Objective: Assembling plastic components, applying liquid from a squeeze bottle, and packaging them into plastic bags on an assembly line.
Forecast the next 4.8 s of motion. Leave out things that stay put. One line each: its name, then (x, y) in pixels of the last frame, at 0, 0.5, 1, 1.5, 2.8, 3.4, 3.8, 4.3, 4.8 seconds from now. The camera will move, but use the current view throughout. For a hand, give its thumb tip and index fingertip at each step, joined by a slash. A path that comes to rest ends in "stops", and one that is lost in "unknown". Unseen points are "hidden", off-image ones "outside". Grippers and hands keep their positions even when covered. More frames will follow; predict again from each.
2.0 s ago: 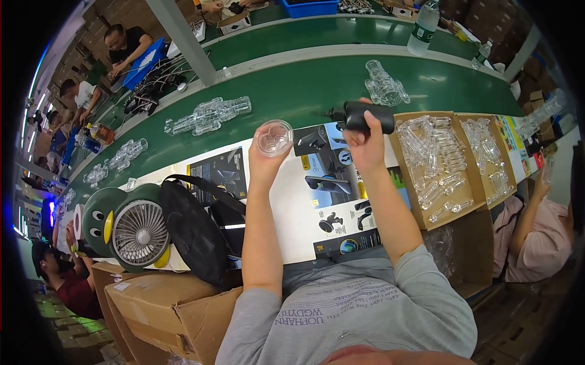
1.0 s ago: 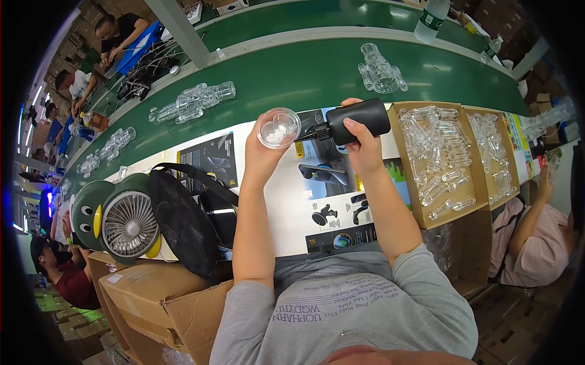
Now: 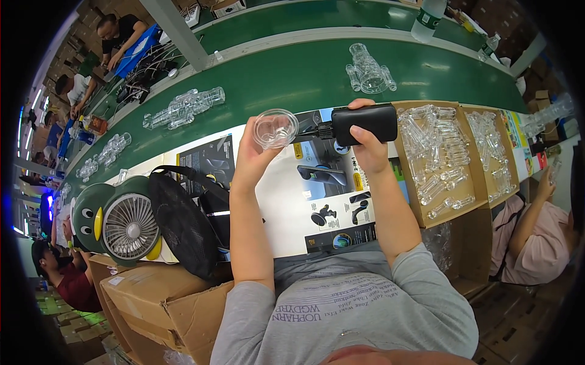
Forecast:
black squeeze bottle: (363, 125) (363, 124) (365, 123) (365, 122) (362, 125) (360, 130) (362, 130) (361, 131) (336, 108)
clear flanged plastic tube: (275, 130) (277, 124) (275, 125) (275, 135) (278, 180) (286, 199) (295, 205) (300, 205) (263, 195)
left hand: (287, 144)/(275, 119) (284, 136)/(267, 110) (273, 131)/(264, 107) (265, 133)/(269, 116) (274, 162)/(279, 165) (284, 178)/(294, 184) (297, 185)/(305, 190) (302, 190)/(312, 194) (260, 178)/(270, 179)
right hand: (354, 131)/(353, 104) (353, 128)/(351, 103) (356, 127)/(353, 102) (359, 125)/(352, 102) (358, 131)/(346, 109) (358, 138)/(342, 117) (359, 139)/(343, 118) (359, 139)/(341, 120) (329, 120)/(332, 92)

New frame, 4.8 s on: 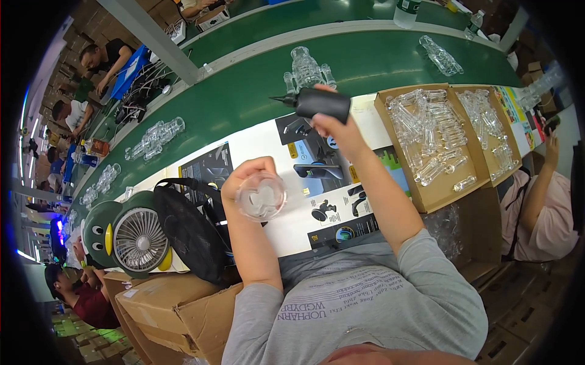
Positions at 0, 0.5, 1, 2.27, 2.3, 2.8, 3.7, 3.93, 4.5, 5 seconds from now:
black squeeze bottle: (321, 105) (271, 144) stops
clear flanged plastic tube: (261, 196) (234, 145) (307, 79) (294, 183) (295, 183) (294, 187) (291, 178) (296, 172) (257, 79) (252, 89)
clear rocket-shaped plastic body: (307, 71) (307, 71) (307, 71) (215, 174) (217, 173) (219, 175) (223, 185) (229, 180) (317, 40) (296, 74)
left hand: (255, 181)/(266, 180) (207, 136)/(219, 122) (242, 125)/(221, 116) (167, 176)/(180, 145) (167, 177)/(180, 146) (168, 183)/(179, 149) (185, 197)/(179, 154) (209, 200)/(190, 141) (357, 48)/(344, 14) (325, 81)/(323, 63)
right hand: (317, 118)/(318, 90) (284, 137)/(265, 122) (292, 86)/(291, 82) (293, 191)/(290, 191) (292, 192)/(291, 191) (293, 194)/(292, 196) (289, 192)/(281, 163) (293, 191)/(284, 166) (328, 117)/(344, 86) (313, 137)/(308, 122)

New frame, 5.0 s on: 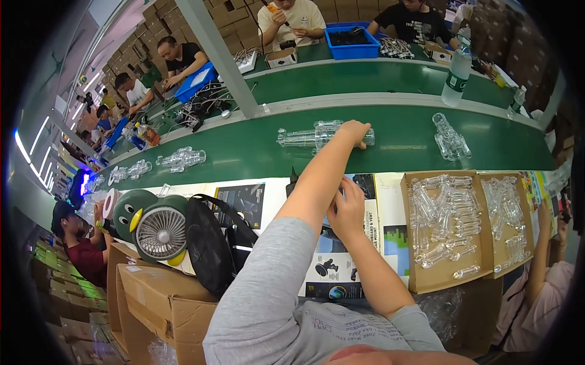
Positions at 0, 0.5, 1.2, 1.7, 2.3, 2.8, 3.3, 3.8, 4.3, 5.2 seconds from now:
clear flanged plastic tube: (297, 139) (284, 143) (251, 155) stops
clear rocket-shaped plastic body: (338, 135) (306, 145) stops
clear flanged plastic tube: hidden hidden hidden hidden (96, 281) (350, 201) (372, 197) (372, 203) (392, 209) (381, 219)
clear flanged plastic tube: hidden hidden hidden hidden (105, 301) (325, 203) (340, 191) (345, 194) (355, 196) (345, 191)
clear plastic bag: hidden hidden hidden hidden (109, 292) (325, 210) (340, 200) (344, 193) (356, 192) (289, 191)
clear plastic bag: hidden hidden hidden hidden (99, 275) (345, 189) (364, 194) (371, 192) (381, 209) (371, 212)
left hand: (363, 149)/(365, 130) (330, 171)/(338, 151) (168, 343)/(159, 335) (154, 343)/(153, 342) (94, 301)/(85, 290) (330, 192)/(342, 165) (350, 203)/(343, 179) (348, 222)/(338, 194) (348, 208)/(341, 176) (272, 153)/(274, 143)
right hand: (333, 200)/(332, 186) (340, 196)/(335, 188) (349, 185)/(344, 176) (349, 184)/(345, 176) (347, 184)/(343, 175) (331, 199)/(353, 153) (348, 201)/(362, 183) (360, 207)/(378, 192) (379, 211)/(390, 198) (370, 223)/(391, 199)

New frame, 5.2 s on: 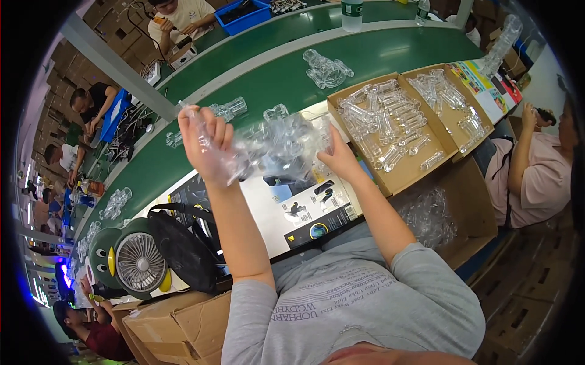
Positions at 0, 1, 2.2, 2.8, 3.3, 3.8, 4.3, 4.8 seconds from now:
black squeeze bottle: (238, 164) (238, 164) (238, 164) (238, 164) (238, 164) (237, 162) (242, 151) (283, 125)
clear flanged plastic tube: (320, 137) (325, 158) (325, 158) (334, 151) (268, 151) (187, 199) (192, 193) (204, 181)
clear plastic bag: (229, 153) (285, 180) (434, 185) (426, 219) hidden hidden hidden hidden
clear plastic bag: (315, 146) (337, 157) (390, 134) (434, 210) hidden hidden hidden hidden
left hand: (196, 119)/(195, 110) (292, 151)/(292, 145) (292, 163)/(284, 134) (341, 158)/(340, 140) (258, 185)/(243, 163) (186, 193)/(175, 189) (202, 184)/(186, 181) (225, 177)/(204, 168)
right hand: (318, 154)/(328, 126) (338, 140)/(340, 131) (454, 151)/(447, 133) (465, 170)/(476, 154) (278, 162)/(280, 114) (237, 177)/(235, 154) (240, 156)/(240, 148) (284, 118)/(280, 116)

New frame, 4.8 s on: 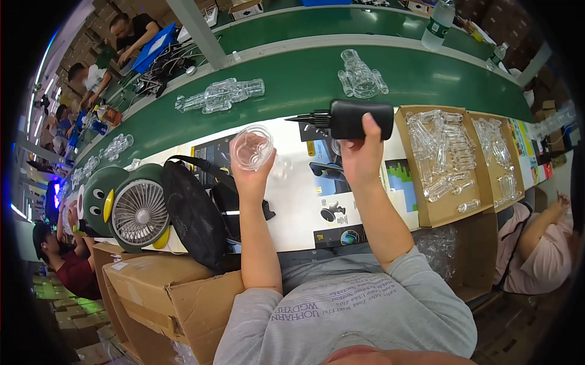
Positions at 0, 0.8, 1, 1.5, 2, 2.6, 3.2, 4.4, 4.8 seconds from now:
black squeeze bottle: (359, 120) (360, 147) (353, 148) (350, 147) (352, 146) (355, 144) (363, 139) (365, 132) (369, 131)
clear flanged plastic tube: (252, 149) (276, 135) (274, 136) (274, 136) (273, 137) (270, 137) (271, 138) (272, 142) (276, 140)
left hand: (272, 150)/(251, 132) (303, 138)/(271, 127) (298, 136)/(267, 128) unknown
right hand: (368, 114)/(361, 109) (343, 145)/(354, 118) (337, 149)/(347, 123) (336, 145)/(343, 125) (338, 145)/(344, 123) (342, 146)/(350, 120) (353, 136)/(361, 115) (356, 133)/(358, 110) (360, 131)/(364, 110)

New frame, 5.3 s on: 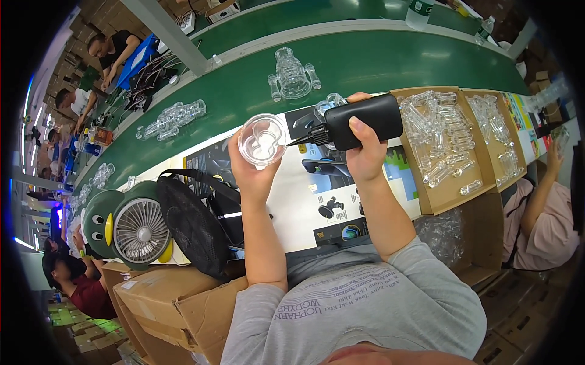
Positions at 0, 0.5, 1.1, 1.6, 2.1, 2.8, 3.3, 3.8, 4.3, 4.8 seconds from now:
black squeeze bottle: (361, 122) (365, 120) (369, 119) (367, 119) (369, 118) (368, 100) (362, 116) stops
clear rocket-shaped plastic body: (292, 76) (292, 76) (292, 76) (292, 76) (292, 76) (292, 76) (292, 76) (292, 76) (263, 61) (174, 114)
clear flanged plastic tube: (263, 140) (265, 135) (264, 136) (264, 141) (268, 151) (247, 139) (248, 139) (276, 150) (282, 141) (273, 154)
left hand: (285, 148)/(254, 126) (276, 147)/(248, 127) (266, 145)/(249, 128) (259, 147)/(245, 126) (259, 153)/(261, 129) (225, 136)/(228, 118) (230, 134)/(230, 117) (235, 68)/(230, 70) (253, 59)/(241, 61) (162, 114)/(184, 88)

